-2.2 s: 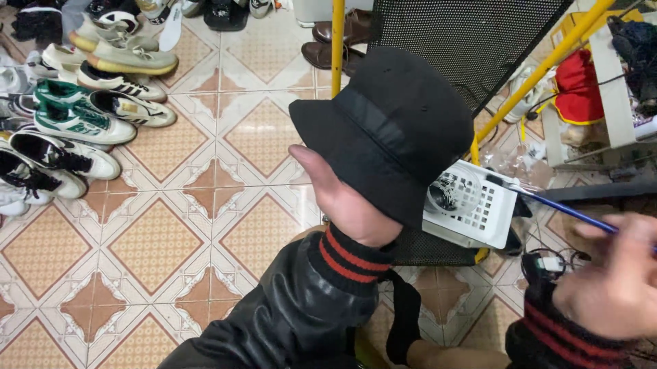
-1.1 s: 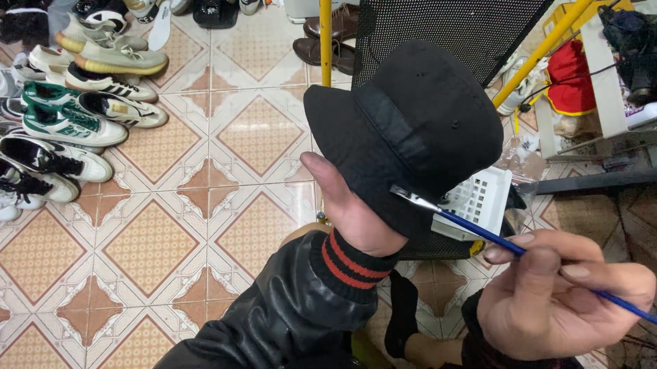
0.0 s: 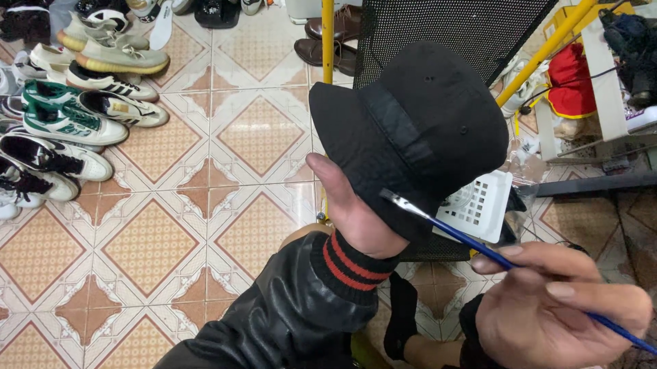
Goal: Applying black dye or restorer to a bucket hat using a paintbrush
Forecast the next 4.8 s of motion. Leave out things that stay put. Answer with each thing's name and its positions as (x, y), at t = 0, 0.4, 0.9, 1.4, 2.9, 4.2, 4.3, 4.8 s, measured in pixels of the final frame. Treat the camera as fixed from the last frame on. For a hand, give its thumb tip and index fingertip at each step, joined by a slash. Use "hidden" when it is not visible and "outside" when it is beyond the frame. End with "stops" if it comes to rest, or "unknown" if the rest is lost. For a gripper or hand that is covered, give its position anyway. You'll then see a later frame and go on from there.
black bucket hat: (414, 134) (412, 137) (413, 135) (411, 134) (372, 129) (398, 133) (402, 134) (403, 134)
blue-handled paintbrush: (515, 270) (519, 273) (519, 275) (517, 274) (496, 199) (546, 259) (528, 260) (512, 260)
left hand: (311, 163)/(385, 103) (311, 163)/(377, 104) (310, 162)/(372, 104) (309, 162)/(373, 102) (269, 155)/(334, 84) (299, 154)/(357, 98) (299, 157)/(369, 98) (300, 155)/(361, 96)
right hand: (524, 268)/(564, 290) (540, 255)/(581, 299) (542, 261)/(582, 298) (541, 258)/(578, 291) (490, 192)/(494, 198) (609, 256)/(595, 278) (563, 248)/(594, 281) (534, 247)/(563, 277)

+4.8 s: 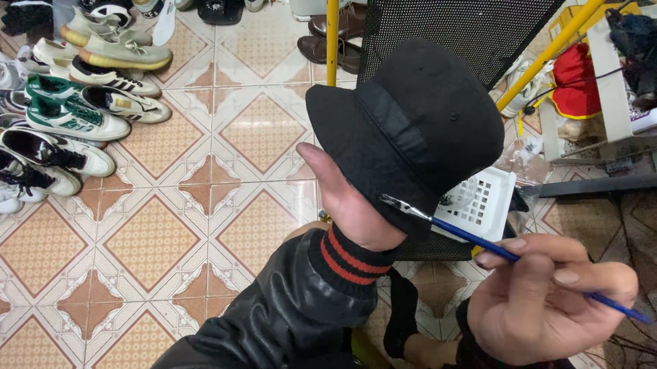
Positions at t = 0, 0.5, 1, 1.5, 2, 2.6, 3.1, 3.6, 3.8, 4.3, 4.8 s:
black bucket hat: (409, 130) (410, 130) (410, 130) (413, 130) (413, 130) (412, 129) (414, 129) (407, 129) (383, 127) stops
blue-handled paintbrush: (516, 258) (516, 261) (523, 260) (521, 261) (521, 261) (525, 264) (529, 266) (546, 262) (604, 216) (482, 197) (484, 196)
left hand: (304, 150)/(366, 92) (304, 152)/(361, 95) (303, 150)/(367, 93) (305, 152)/(370, 95) (305, 153)/(367, 96) (305, 152)/(367, 92) (306, 152)/(366, 91) (299, 149)/(357, 89) (283, 148)/(341, 88) (274, 144)/(318, 95) (275, 144)/(341, 81)
right hand: (539, 246)/(568, 276) (543, 253)/(572, 278) (550, 250)/(575, 275) (546, 250)/(573, 277) (541, 245)/(575, 279) (556, 248)/(587, 288) (558, 249)/(584, 291) (573, 252)/(611, 292) outside/(653, 241) (465, 190)/(472, 198) (473, 185)/(481, 197)

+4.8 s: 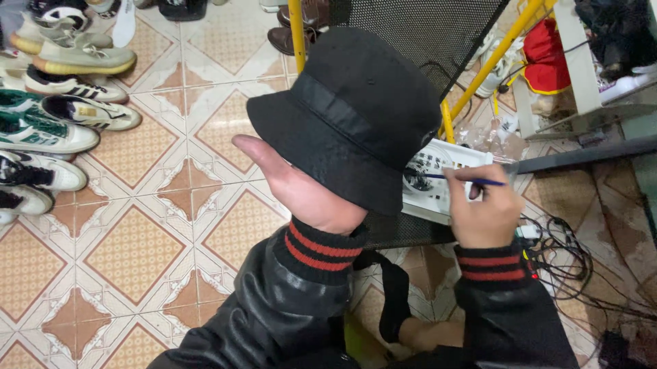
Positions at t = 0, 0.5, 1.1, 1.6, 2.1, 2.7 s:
black bucket hat: (349, 116) (362, 119) (379, 123) stops
blue-handled paintbrush: (459, 178) (540, 196) (506, 235) (507, 235) (502, 240) (502, 248)
left hand: (239, 144)/(304, 73) (253, 143)/(319, 75) (271, 145)/(333, 81) (269, 146)/(328, 83) (271, 147)/(332, 85) (270, 144)/(341, 79)
right hand: (448, 168)/(457, 179) (607, 213)/(588, 221) (526, 218)/(562, 259) (526, 214)/(560, 255) (502, 225)/(544, 264) (491, 224)/(533, 269)

